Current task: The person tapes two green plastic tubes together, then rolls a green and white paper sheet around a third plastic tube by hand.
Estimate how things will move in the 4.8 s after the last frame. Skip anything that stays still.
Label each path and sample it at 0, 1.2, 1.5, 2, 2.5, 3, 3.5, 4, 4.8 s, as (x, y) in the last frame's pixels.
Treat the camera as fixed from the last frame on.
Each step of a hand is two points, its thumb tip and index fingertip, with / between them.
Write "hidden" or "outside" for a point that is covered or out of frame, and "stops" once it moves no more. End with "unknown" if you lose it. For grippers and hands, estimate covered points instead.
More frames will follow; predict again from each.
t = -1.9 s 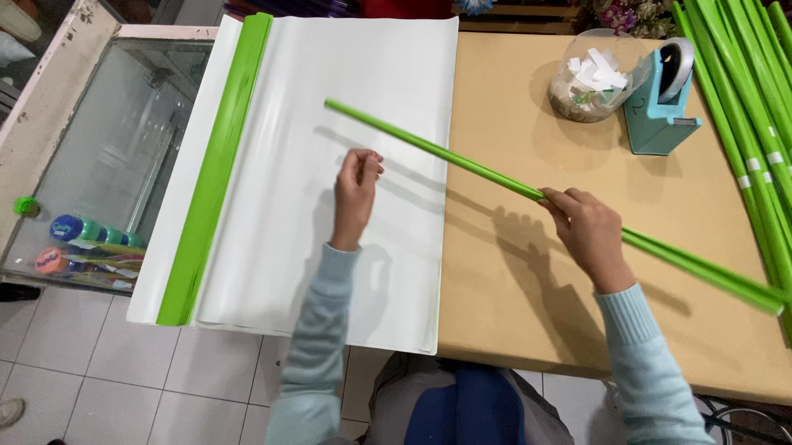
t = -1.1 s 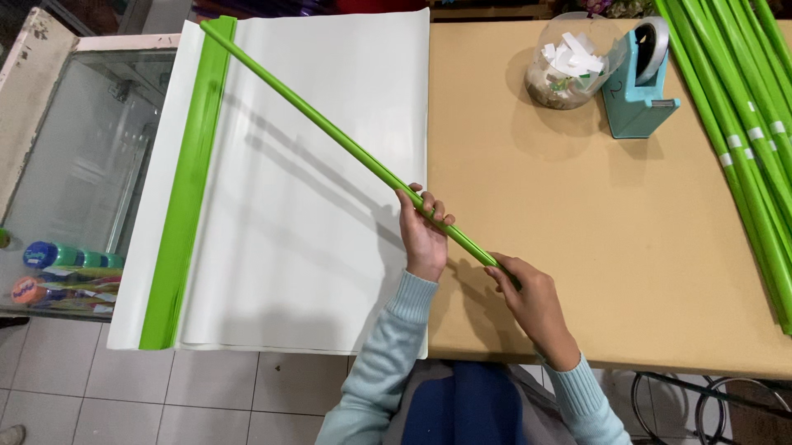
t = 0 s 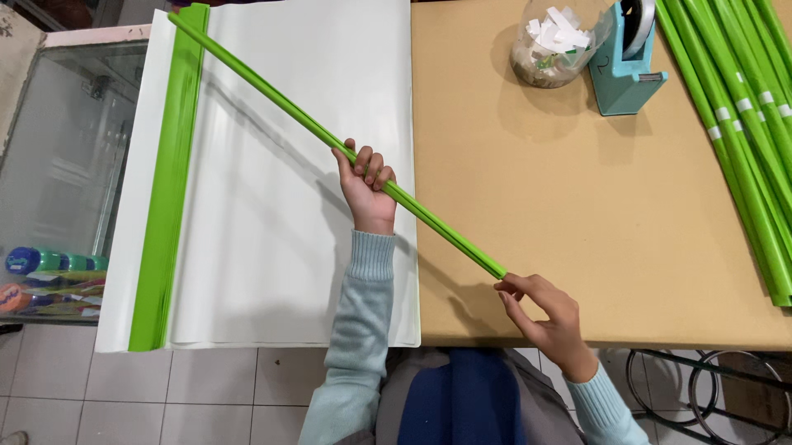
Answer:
rolled green paper tube: (349, 155) (357, 160) (373, 161) (359, 167) (418, 196) (422, 198) (420, 196) (420, 196) (414, 192)
small white paper strip: hidden hidden hidden hidden hidden (567, 80) (545, 66) (560, 60) (526, 136)
left hand: (335, 148)/(349, 145) (348, 158)/(368, 173) (394, 180)/(412, 185) (357, 167)/(365, 163) (386, 178)/(391, 177) (383, 177)/(387, 176) (387, 178)/(392, 178) stops
right hand: (505, 295)/(503, 282) (542, 291)/(522, 287) (487, 273)/(499, 244) (516, 272)/(509, 249) (560, 91)/(564, 51) (579, 86)/(569, 91) (554, 80)/(557, 74) (574, 54)/(573, 54) (534, 121)/(533, 120)

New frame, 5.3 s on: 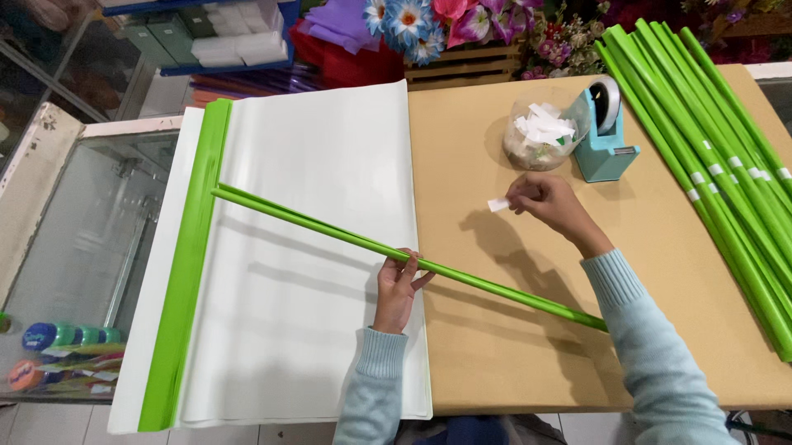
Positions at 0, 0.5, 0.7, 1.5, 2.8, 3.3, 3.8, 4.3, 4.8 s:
rolled green paper tube: (418, 262) (438, 268) (439, 272) (436, 273) (439, 271) (440, 272) (445, 269) (432, 272) (435, 266)
small white paper strip: (499, 204) (470, 273) (467, 278) (479, 270) (473, 266) (473, 264) (479, 277) (469, 275) (455, 280)
left hand: (414, 256)/(412, 254) (430, 267)/(424, 266) (437, 273)/(430, 270) (442, 276)/(437, 274) (437, 275)/(431, 271) (437, 275)/(432, 271) (432, 271)/(427, 269) (440, 276)/(434, 265) (432, 261)/(430, 257)
right hand: (516, 201)/(506, 193) (482, 276)/(472, 270) (485, 277)/(474, 272) (501, 274)/(489, 266) (491, 272)/(480, 271) (492, 268)/(481, 267) (479, 274)/(471, 260) (472, 277)/(464, 272) (460, 275)/(451, 270)

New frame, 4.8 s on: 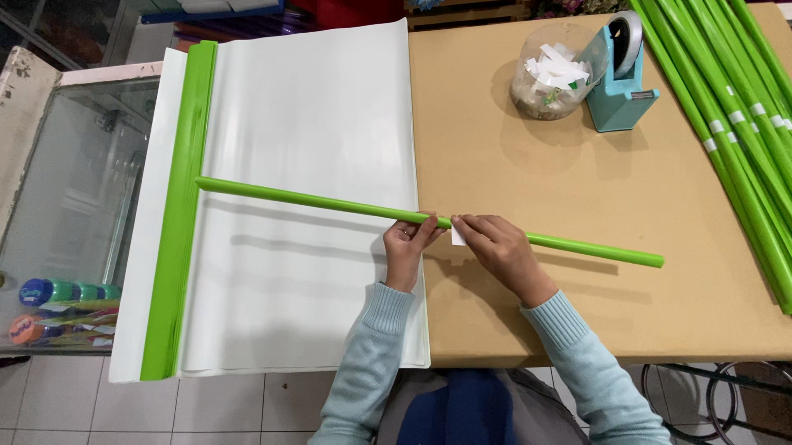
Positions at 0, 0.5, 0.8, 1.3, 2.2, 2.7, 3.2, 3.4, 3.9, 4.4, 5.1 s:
small white paper strip: (458, 235) (453, 230) (460, 229) (444, 225) (447, 224) (454, 229) (456, 228) (455, 227) (451, 229) (450, 223) (461, 225)
left hand: (434, 216)/(432, 212) (432, 214)/(430, 216) (449, 226)/(445, 215) (436, 216)/(432, 219) (443, 229)/(431, 218) (448, 233)/(439, 223) (451, 233)/(441, 223) (450, 232)/(440, 223) (447, 234)/(436, 224) (448, 230)/(434, 222) (454, 236)/(445, 229)
right hand: (463, 231)/(454, 225) (466, 228)/(451, 222) (471, 234)/(457, 227) (462, 234)/(448, 226) (533, 175)/(530, 167) (630, 83)/(634, 94) (645, 79)/(646, 82) (645, 97)/(650, 109) (632, 121)/(638, 126) (505, 227)/(509, 210) (465, 229)/(494, 219)

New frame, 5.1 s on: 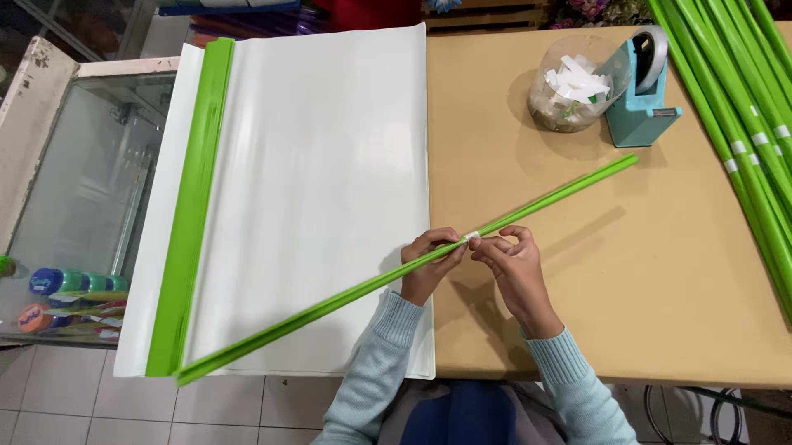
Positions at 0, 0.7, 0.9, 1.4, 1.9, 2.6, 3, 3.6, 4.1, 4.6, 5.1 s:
rolled green paper tube: (458, 244) (458, 249) (459, 242) (457, 240) (453, 244) (446, 247) (451, 247) outside (783, 151) (783, 151) hidden
small white paper strip: (471, 236) (474, 243) (471, 238) (467, 237) (466, 242) (456, 249) (459, 250) outside (791, 161) hidden hidden
left hand: (464, 247)/(455, 240) (471, 251)/(461, 245) (464, 244)/(454, 239) (457, 236)/(452, 235) (456, 231)/(451, 242) (439, 223)/(435, 250) (425, 222)/(430, 250) (409, 218)/(431, 244) (442, 253)/(436, 238) (420, 277)/(417, 255) (429, 273)/(427, 281)
right hand: (475, 241)/(505, 232) (475, 242)/(486, 236) (474, 244)/(488, 239) (469, 239)/(481, 239) (469, 247)/(486, 255) (460, 254)/(464, 250) (491, 267)/(489, 257) outside (756, 197)/outside (575, 244)/(582, 236) (431, 315)/(431, 307)

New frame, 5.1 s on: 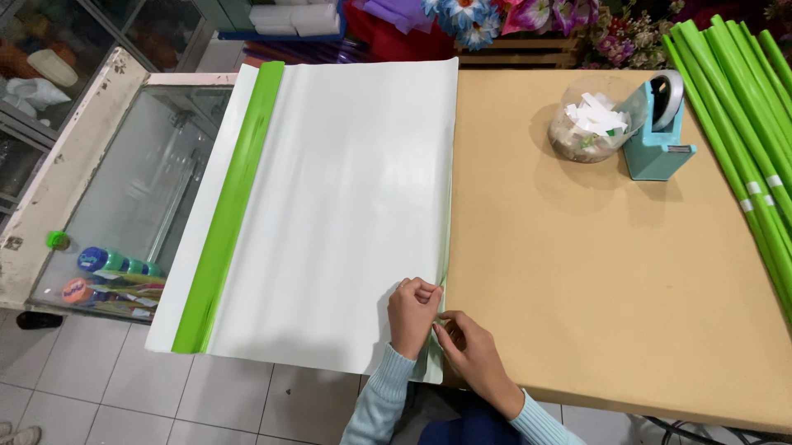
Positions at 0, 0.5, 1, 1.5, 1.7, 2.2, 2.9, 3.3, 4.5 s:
green and white paper sheet: (346, 210) (346, 214) (382, 222) (370, 215) (369, 209) (369, 210) (431, 208) (451, 190) (420, 231)
green and white paper sheet: hidden (240, 234) (348, 248) (364, 239) (364, 239) (377, 352) (280, 267) (366, 291) (366, 291)
left hand: (438, 289)/(435, 297) (439, 270)/(433, 281) (375, 288)/(362, 260) (414, 349)/(419, 347) (461, 371)/(464, 348) (298, 315)/(299, 283) (342, 305)/(330, 266) (428, 314)/(415, 262) (382, 269)/(359, 251)
right hand: (436, 330)/(437, 323) (417, 357)/(450, 306) (517, 300)/(535, 288) (480, 303)/(483, 288) (472, 285)/(476, 268) (502, 297)/(511, 279) (604, 221)/(604, 215) (624, 180)/(625, 157) (561, 285)/(557, 267)

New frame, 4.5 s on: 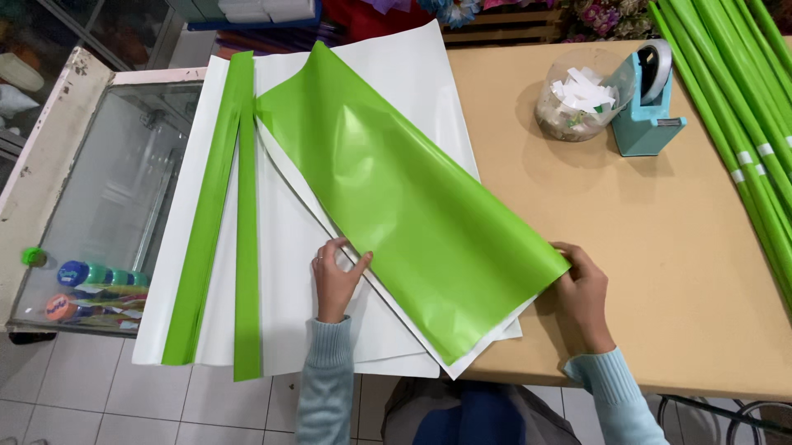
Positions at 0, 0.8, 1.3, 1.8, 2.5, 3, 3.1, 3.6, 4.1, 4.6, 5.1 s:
green and white paper sheet: (408, 216) (480, 247) (485, 226) (484, 228) (474, 210) (479, 213) (478, 212) (466, 221) (465, 225) (470, 222) (475, 231)
left hand: (372, 257)/(347, 241) (269, 187)/(254, 201) (289, 209)/(277, 200) (278, 238)/(270, 201) (462, 265)/(467, 272) (456, 270)/(455, 272) (456, 271)/(456, 273) (446, 281)/(444, 283) (440, 282)/(437, 283) (444, 283)/(440, 284) (342, 279)/(346, 281)
right hand: (553, 261)/(549, 243) (693, 238)/(675, 237) (664, 201)/(702, 168) (493, 306)/(482, 287) (504, 283)/(493, 269) (523, 285)/(514, 273) (532, 280)/(526, 270) (560, 280)/(560, 285) (573, 282)/(568, 291) (483, 301)/(477, 293) (488, 305)/(470, 289)

